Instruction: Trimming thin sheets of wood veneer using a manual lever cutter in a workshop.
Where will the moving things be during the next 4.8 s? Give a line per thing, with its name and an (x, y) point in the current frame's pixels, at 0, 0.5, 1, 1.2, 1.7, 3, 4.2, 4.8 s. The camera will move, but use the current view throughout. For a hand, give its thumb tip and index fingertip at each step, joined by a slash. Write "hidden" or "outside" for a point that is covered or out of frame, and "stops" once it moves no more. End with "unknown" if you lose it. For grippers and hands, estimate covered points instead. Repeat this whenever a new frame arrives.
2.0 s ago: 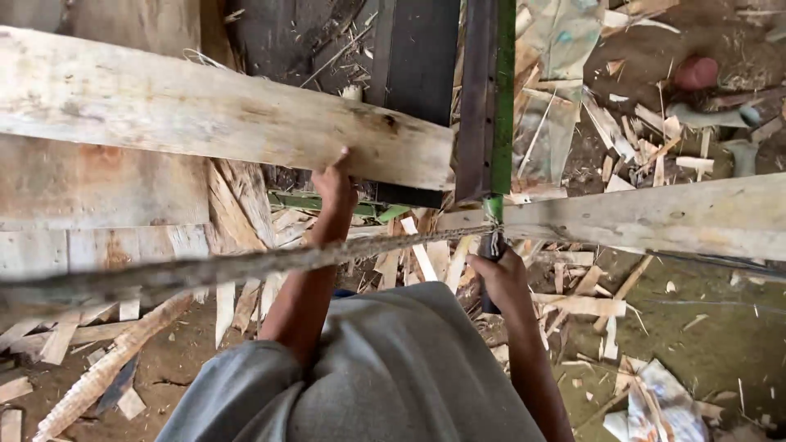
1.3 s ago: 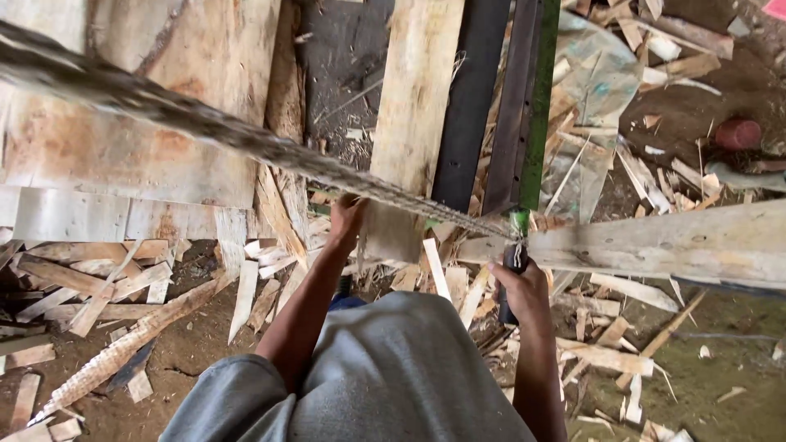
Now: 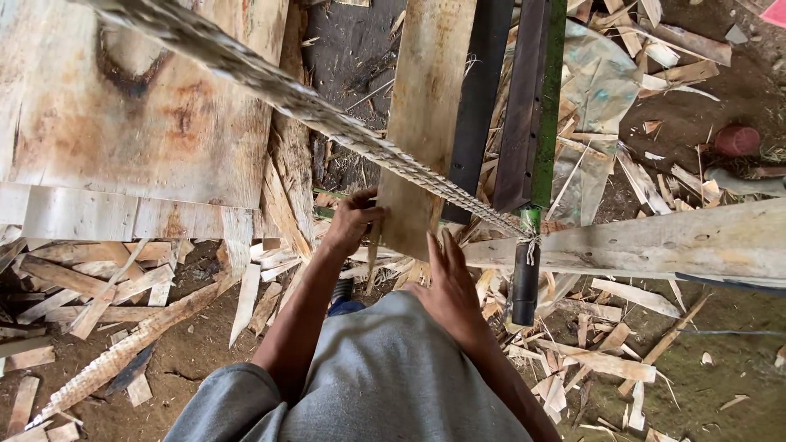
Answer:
long narrow veneer strip: (430, 92) (465, 113) (438, 114) (432, 109) (413, 91) (310, 52) (457, 131) (461, 116)
left hand: (383, 212)/(382, 191) (413, 187)/(420, 180) (392, 163)/(399, 168) (390, 176)/(390, 169) (356, 177)/(358, 167) (242, 27)/(255, 34) (421, 241)/(422, 232) (401, 255)/(420, 241)
right hand: (405, 285)/(433, 233) (428, 270)/(419, 264) (381, 302)/(370, 274) (397, 276)/(380, 252) (407, 135)/(404, 98) (408, 220)/(403, 224) (470, 246)/(475, 236) (477, 249)/(481, 240)

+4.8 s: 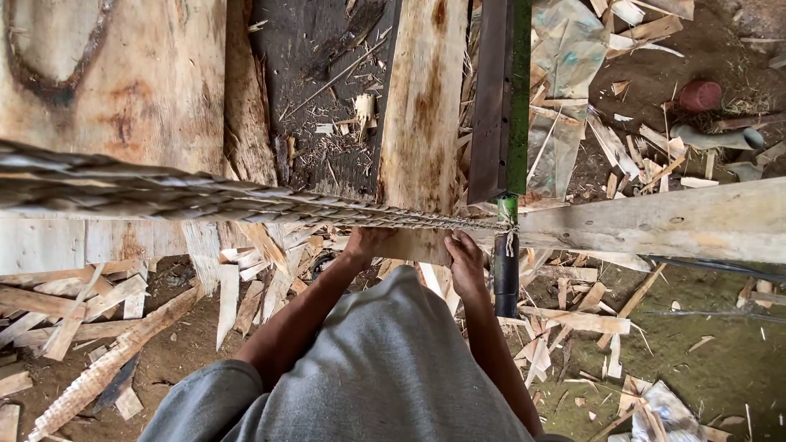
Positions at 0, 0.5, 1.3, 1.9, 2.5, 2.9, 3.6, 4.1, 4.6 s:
long narrow veneer strip: (424, 98) (421, 96) (423, 94) (424, 88) (420, 91) (414, 93) (441, 65) (438, 49) (437, 60)
green cutter lever with blade and black handle: (505, 86) (505, 86) (505, 86) (505, 86) (505, 86) (505, 86) (507, 80) (497, 71) (494, 82)
left hand: (373, 248)/(393, 231) (368, 237)/(385, 219) (374, 240)/(383, 219) (381, 206)/(373, 203) (406, 209)/(422, 209) (381, 214)/(386, 216) (403, 193)/(404, 187) (411, 147)/(409, 135) (416, 139)/(409, 131)
right hand: (448, 238)/(452, 229) (454, 241)/(453, 230) (468, 245)/(469, 235) (441, 250)/(443, 239) (388, 248)/(402, 233) (409, 250)/(414, 237) (502, 244)/(499, 240) (483, 242)/(492, 234) (481, 233)/(489, 228)

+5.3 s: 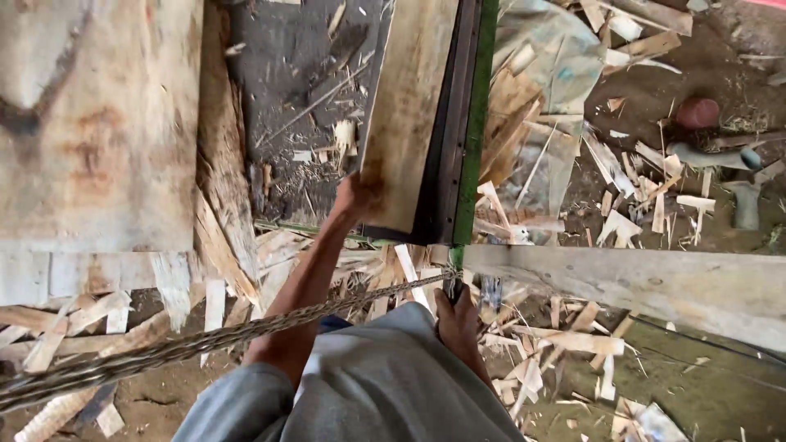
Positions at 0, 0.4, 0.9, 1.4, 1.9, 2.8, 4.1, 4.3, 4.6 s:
long narrow veneer strip: (408, 92) (394, 94) (396, 98) (358, 141) (353, 135) (376, 146) (290, 109) (218, 132) (48, 197)
green cutter lever with blade and black handle: (469, 123) (490, 124) (491, 145) (493, 167) (483, 164) (482, 156) (465, 99) (428, 130) (428, 130)
left hand: (378, 185)/(372, 170) (347, 248)/(327, 210) (368, 256)/(373, 240) (281, 282)/(281, 247) (282, 234)/(285, 223) (334, 258)/(333, 251) (318, 262)/(314, 243) (288, 269)/(281, 248) (201, 300)/(193, 280)
right hand: (438, 292)/(446, 293) (451, 298)/(467, 293) (464, 321)/(472, 318) (462, 324)/(473, 324) (462, 322)/(469, 323) (456, 323)/(469, 323) (445, 332)/(494, 305) (374, 365)/(387, 322) (394, 303)/(397, 285)

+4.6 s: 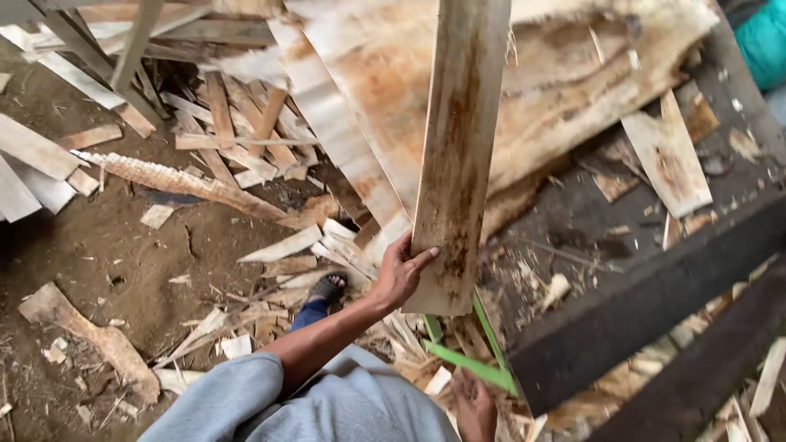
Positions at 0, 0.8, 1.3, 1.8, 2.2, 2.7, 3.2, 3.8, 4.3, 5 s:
large veneer sheet with oval hole: (516, 80) (516, 80) (467, 62) (474, 53) (478, 31) (489, 18) (489, 71) (470, 109) (495, 120) (501, 186)
left hand: (437, 250)/(435, 232) (396, 194)/(398, 158) (381, 167)/(355, 145) (378, 131)/(382, 137) (376, 92)/(377, 91) (394, 71)/(392, 75) (383, 172)/(389, 178) (341, 131)/(349, 136) (341, 153)/(356, 161) (365, 199)/(374, 204)
right hand: (456, 378)/(464, 368) (418, 275)/(430, 265) (407, 275)/(421, 268) (413, 275)/(445, 273) (405, 248)/(442, 246) (432, 195)/(486, 178) (460, 257)/(478, 253) (445, 264)/(466, 265) (457, 314)/(474, 299) (462, 369)/(473, 362)

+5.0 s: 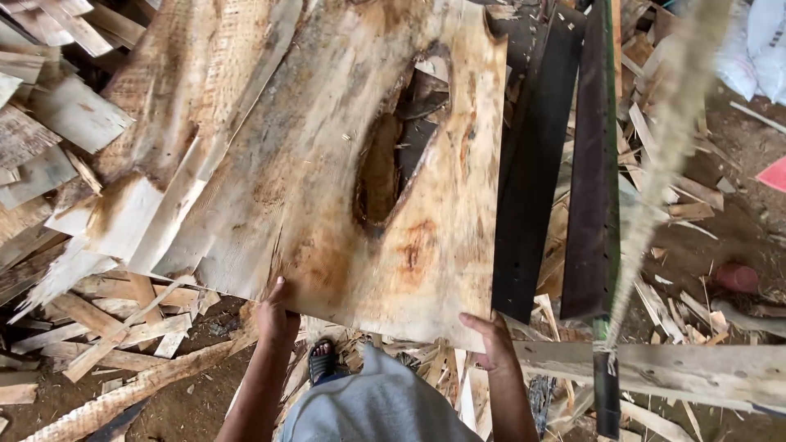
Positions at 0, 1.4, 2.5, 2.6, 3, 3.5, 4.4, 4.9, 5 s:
large veneer sheet with oval hole: (362, 178) (443, 208) (464, 172) (472, 170) (495, 174) (418, 164) (399, 166) (346, 148) (317, 152)
left hand: (279, 281)/(291, 276) (318, 330)/(328, 326) (359, 300)/(364, 295) (369, 299)/(374, 295) (451, 290)/(473, 303) (394, 323)/(404, 322) (386, 313)/(398, 306) (282, 307)/(278, 304) (205, 314)/(212, 314)
right hand: (463, 320)/(466, 307) (501, 376)/(502, 359) (530, 278)/(524, 279) (528, 280)/(517, 285) (450, 328)/(458, 269) (393, 269)/(381, 242) (492, 255)/(517, 254) (447, 271)/(449, 263) (409, 290)/(411, 271)

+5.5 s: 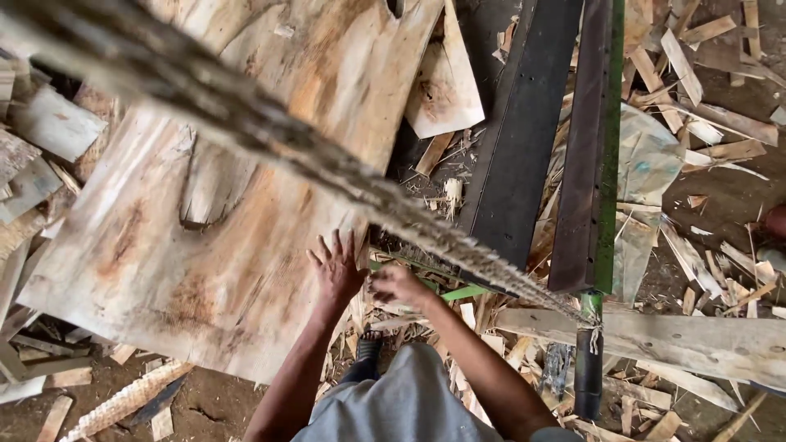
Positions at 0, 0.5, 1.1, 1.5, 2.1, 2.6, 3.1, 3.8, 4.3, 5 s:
green cutter lever with blade and black handle: (592, 153) (592, 153) (592, 153) (592, 153) (592, 153) (592, 153) (592, 153) (592, 153) (591, 175) (580, 187)
large veneer sheet with oval hole: (239, 184) (279, 142) (282, 132) (285, 126) (289, 164) stops
small forked veneer piece with knot: (442, 92) (442, 92) (463, 66) (497, 115) (540, 153) (503, 241) (466, 235) (475, 253) (540, 234) (584, 196)
left hand: (371, 262)/(346, 227) (377, 245)/(356, 220) (343, 242)/(342, 226) (354, 236)/(352, 222) (424, 223)/(428, 226) (405, 277)/(410, 276) (385, 285)/(388, 270) (393, 287)/(397, 286) (428, 269)/(429, 256) (484, 212)/(485, 207)
right hand: (373, 284)/(372, 276) (458, 139)/(485, 134) (470, 133)/(471, 137) (501, 213)/(500, 226) (484, 255)/(480, 256) (511, 309)/(486, 297) (452, 296)/(449, 282) (550, 334)/(550, 336) (639, 335)/(599, 321) (551, 347)/(584, 321)

